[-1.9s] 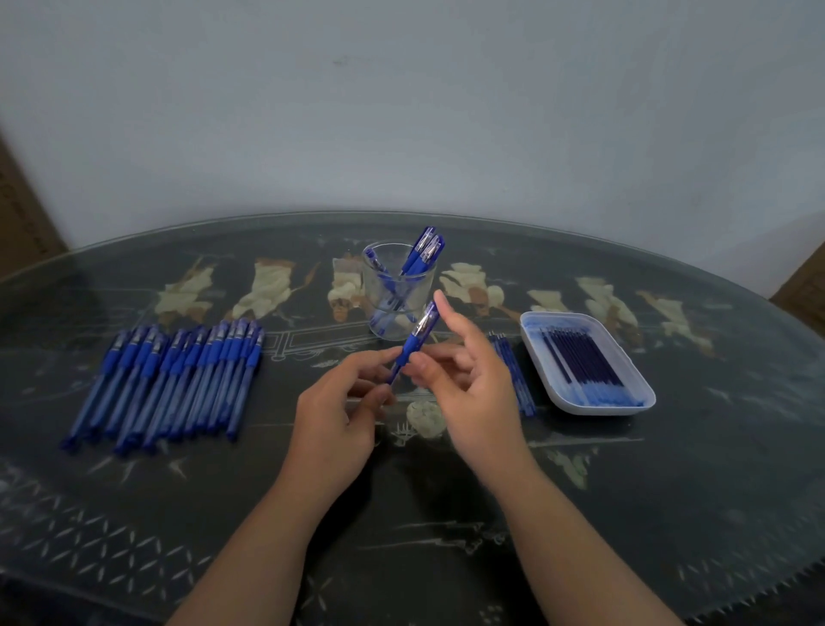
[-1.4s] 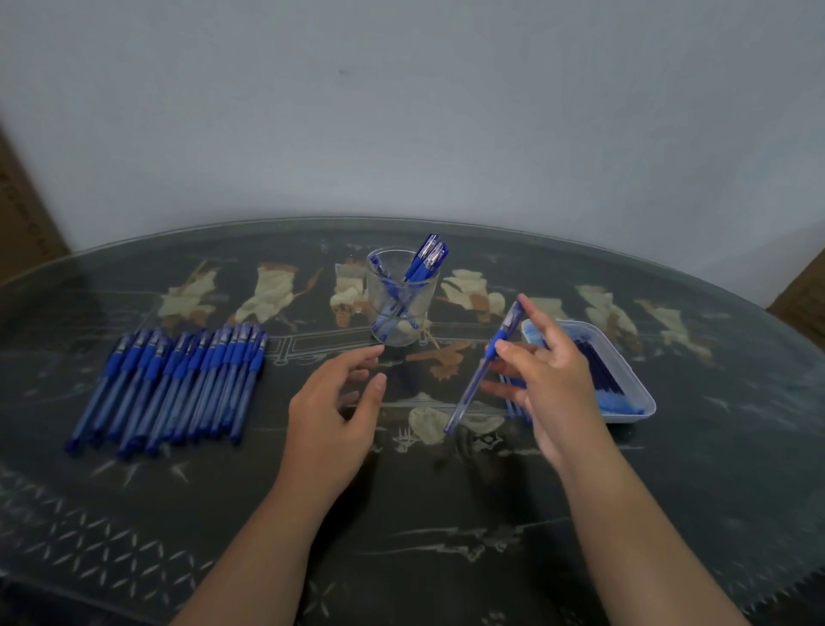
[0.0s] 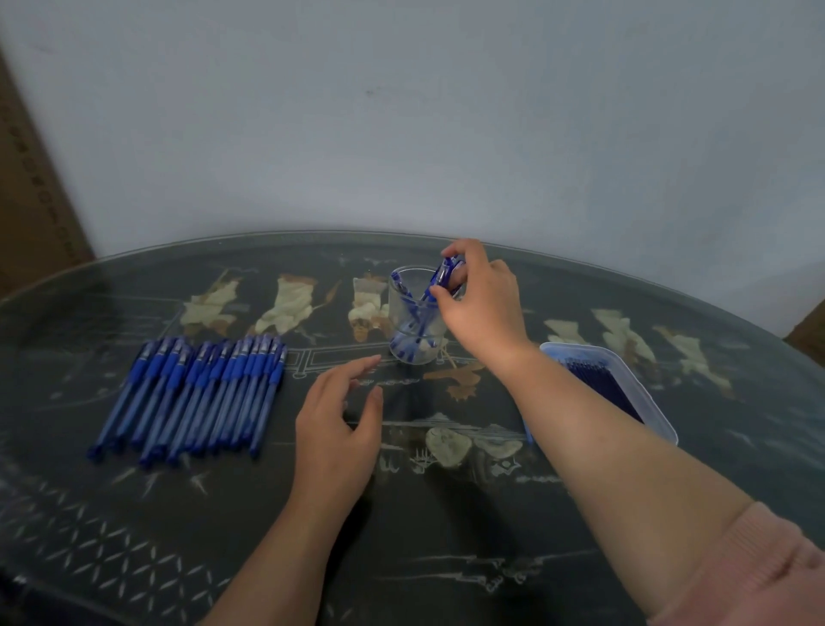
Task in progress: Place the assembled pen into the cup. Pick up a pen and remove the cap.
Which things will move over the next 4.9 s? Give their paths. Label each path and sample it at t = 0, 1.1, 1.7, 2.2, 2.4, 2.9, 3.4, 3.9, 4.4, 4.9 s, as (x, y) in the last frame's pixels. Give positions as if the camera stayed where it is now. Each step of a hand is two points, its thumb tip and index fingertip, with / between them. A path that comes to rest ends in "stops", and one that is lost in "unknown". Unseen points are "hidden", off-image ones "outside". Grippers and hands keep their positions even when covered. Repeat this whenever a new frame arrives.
blue pen barrel with rubber grip: (269, 399) (269, 399) (278, 400) (417, 396) (474, 431) (486, 447) (482, 446) (490, 450) (494, 450) (504, 438)
blue pen cap: (281, 354) (281, 354) (276, 361) (390, 363) (429, 410) (445, 437) (456, 440) (461, 444) (461, 441) (445, 437)
left hand: (379, 396)/(383, 361) (201, 430)/(194, 395) (199, 414)/(187, 372) (292, 408)/(285, 353) (394, 443)/(395, 378) (427, 446)/(446, 429) (430, 440)/(447, 431) (430, 437)/(452, 420) (411, 429)/(434, 429) (409, 430)/(430, 423)
right hand: (434, 290)/(443, 256) (277, 382)/(285, 379) (285, 380)/(286, 385) (429, 417)/(412, 381) (491, 454)/(459, 417) (483, 460)/(464, 424) (505, 454)/(475, 426) (497, 455)/(477, 427) (507, 452)/(491, 428) (505, 446)/(493, 421)

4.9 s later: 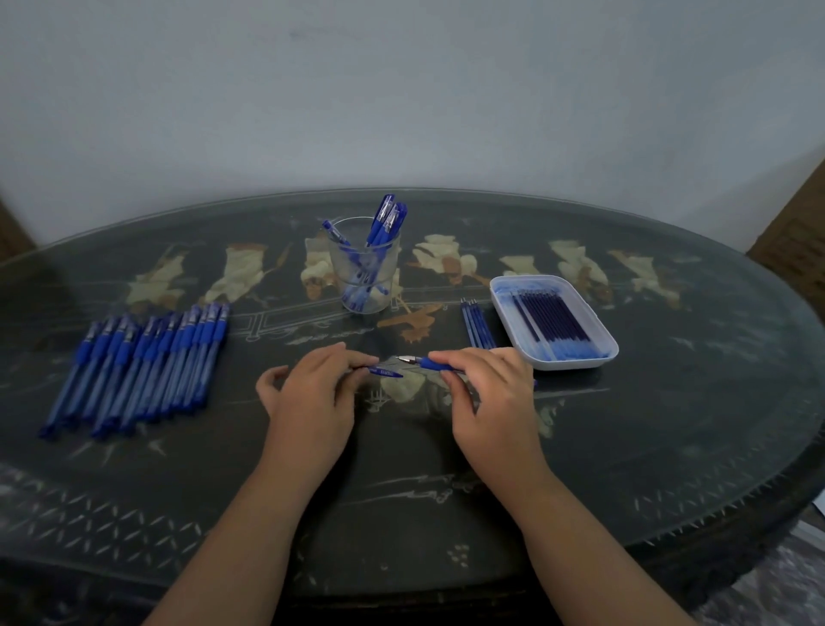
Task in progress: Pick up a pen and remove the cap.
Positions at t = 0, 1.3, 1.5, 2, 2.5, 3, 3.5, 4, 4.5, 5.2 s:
blue pen barrel with rubber grip: (446, 368) (429, 377) (428, 377) (429, 376) (429, 376) (434, 372) (435, 371) (450, 336) (404, 375) (383, 364)
silver pen tip cone: (407, 359) (388, 373) (386, 374) (388, 372) (384, 372) (352, 356) (348, 379) stops
blue ink cartridge: hidden hidden hidden hidden hidden (377, 363) (378, 362) (429, 298) (439, 324) (458, 302)
left hand: (359, 374)/(377, 365) (378, 363)/(388, 368) (395, 381)/(393, 362) (397, 377)/(388, 359) (391, 387)/(387, 353) (355, 364)/(368, 349) (353, 386)/(354, 351) (386, 371)/(368, 340) (400, 400)/(406, 370) (373, 384)/(385, 358)
right hand: (450, 376)/(436, 354) (433, 383)/(417, 368) (432, 383)/(415, 367) (432, 382)/(416, 366) (433, 382)/(417, 365) (440, 378)/(423, 362) (439, 378)/(423, 358) (444, 344)/(441, 323) (437, 342)/(431, 322) (500, 292)/(510, 269)

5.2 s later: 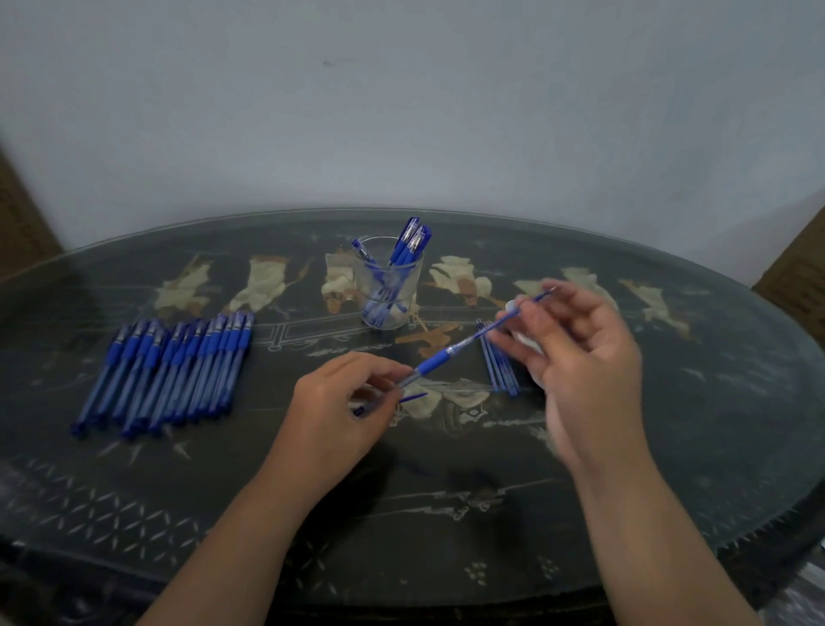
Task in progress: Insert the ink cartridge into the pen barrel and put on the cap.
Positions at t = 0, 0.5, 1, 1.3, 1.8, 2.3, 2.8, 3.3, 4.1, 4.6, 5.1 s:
blue pen barrel with rubber grip: (407, 379) (332, 338) (335, 341) (338, 341) (339, 343) (339, 344) (339, 344) (345, 345) (351, 353) (337, 360) (368, 361)
blue ink cartridge: (496, 324) (469, 337) (471, 352) (475, 357) (480, 359) (485, 362) (481, 356) stops
dark blue ink cartridge: hidden hidden hidden hidden hidden hidden hidden (536, 334) (504, 319) (406, 341) (449, 310)
left hand: (396, 398)/(410, 373) (335, 366)/(328, 337) (337, 368)/(332, 342) (340, 368)/(335, 342) (339, 368)/(335, 344) (339, 369)/(334, 344) (339, 368)/(334, 343) (344, 374)/(340, 346) (352, 381)/(350, 357) (336, 386)/(339, 364) (359, 380)/(371, 356)
right hand: (525, 315)/(536, 294) (474, 313)/(476, 300) (469, 335)/(473, 326) (467, 336)/(471, 332) (475, 335)/(473, 331) (478, 335)/(471, 331) (481, 336)/(473, 331) (551, 342)/(536, 342) (507, 338)/(505, 315) (402, 370)/(402, 338) (430, 336)/(430, 310)

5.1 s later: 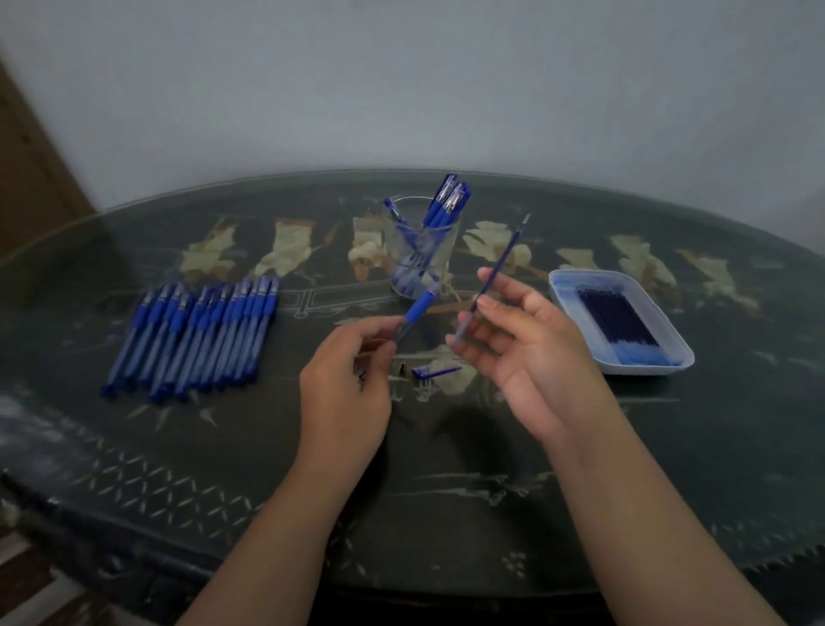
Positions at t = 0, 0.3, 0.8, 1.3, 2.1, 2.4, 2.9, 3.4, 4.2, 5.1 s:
blue pen barrel with rubber grip: (400, 332) (409, 337) (414, 343) (414, 344) (397, 332) (390, 329) (404, 336) (409, 340) stops
silver pen tip cone: (402, 369) (402, 369) (402, 369) (402, 369) (402, 369) (403, 369) (470, 281) (465, 289) (457, 298) (458, 299)
dark blue ink cartridge: (491, 278) (528, 269) (522, 272) (528, 269) (439, 281) (421, 277) (447, 292) (453, 301) hidden hidden
left hand: (389, 353)/(403, 326) (392, 358)/(410, 331) (392, 361)/(415, 336) (392, 365)/(415, 338) (385, 352)/(402, 329) (378, 350)/(393, 328) (389, 356)/(411, 334) (392, 359)/(414, 336) (393, 359)/(416, 337) (396, 365)/(423, 324)
right hand: (469, 307)/(470, 277) (503, 284)/(513, 267) (497, 289)/(506, 269) (502, 290)/(513, 270) (436, 332)/(435, 307) (407, 377)/(410, 361) (476, 286)/(475, 283) (472, 290)/(471, 290) (450, 308)/(447, 291) (448, 304)/(449, 300)

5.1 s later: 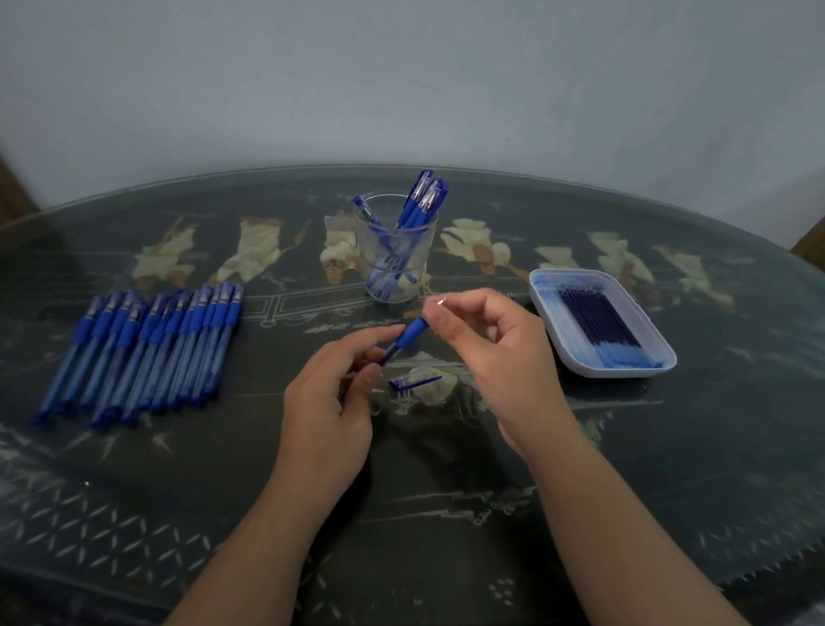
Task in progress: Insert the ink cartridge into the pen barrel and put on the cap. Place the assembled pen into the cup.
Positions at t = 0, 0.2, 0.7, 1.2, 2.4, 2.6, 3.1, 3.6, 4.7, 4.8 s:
blue pen barrel with rubber grip: (391, 354) (390, 354) (391, 352) (389, 353) (392, 350) (397, 355) (396, 358) (395, 349) (402, 236) (403, 236)
blue pen cap: (414, 382) (414, 382) (414, 382) (414, 382) (466, 278) (461, 284) (439, 309) (437, 299) (428, 193) (428, 194)
left hand: (372, 377)/(399, 333) (374, 377)/(401, 333) (382, 377)/(403, 329) (381, 370)/(398, 330) (377, 371)/(405, 330) (381, 375)/(408, 335) (379, 379)/(406, 342) (381, 372)/(405, 337) (309, 334)/(317, 312) (309, 335)/(317, 311)
right hand: (426, 312)/(426, 308) (431, 308)/(424, 296) (431, 316)/(428, 306) (428, 318)/(431, 313) (467, 285)/(480, 270) (460, 289)/(477, 272) (439, 312)/(460, 325) (425, 316)/(447, 302) (406, 206)/(422, 186) (408, 207)/(425, 188)

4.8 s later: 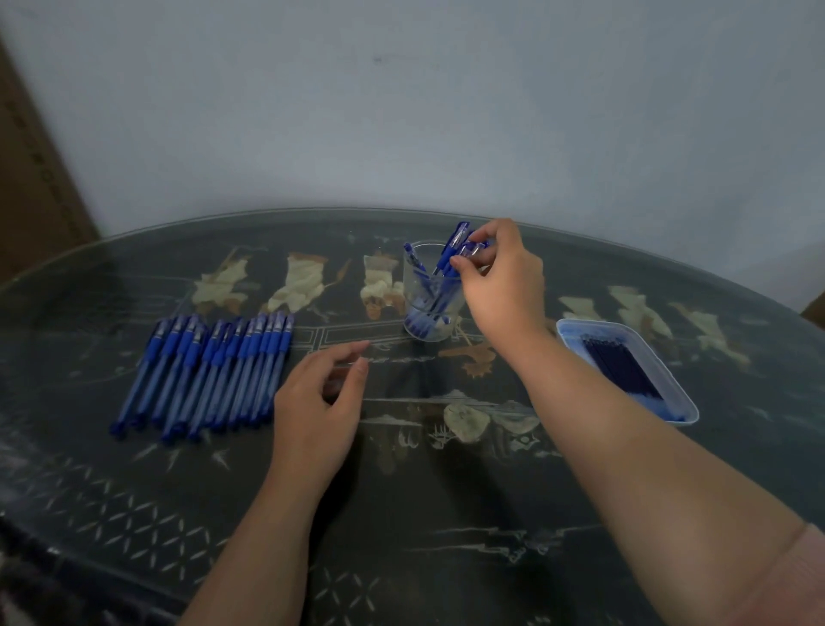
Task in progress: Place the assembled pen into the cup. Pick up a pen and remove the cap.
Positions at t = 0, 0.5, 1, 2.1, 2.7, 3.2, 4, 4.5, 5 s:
blue capped pen: (280, 364) (280, 364) (280, 364) (267, 368) (279, 367) (308, 378) (497, 469) (490, 460) (491, 456)
left hand: (361, 367)/(370, 346) (317, 349)/(325, 325) (196, 390)/(191, 360) (210, 388)/(203, 359) (207, 385)/(206, 360) (208, 386)/(205, 360) (439, 438)/(442, 435) (449, 452)/(445, 441) (435, 445)/(440, 441)
right hand: (455, 258)/(471, 243) (466, 262)/(487, 245) (284, 363)/(292, 352) (281, 358)/(284, 359) (287, 355)/(285, 327) (322, 382)/(304, 345) (497, 481)/(476, 447) (497, 467)/(475, 435) (501, 463)/(485, 438)

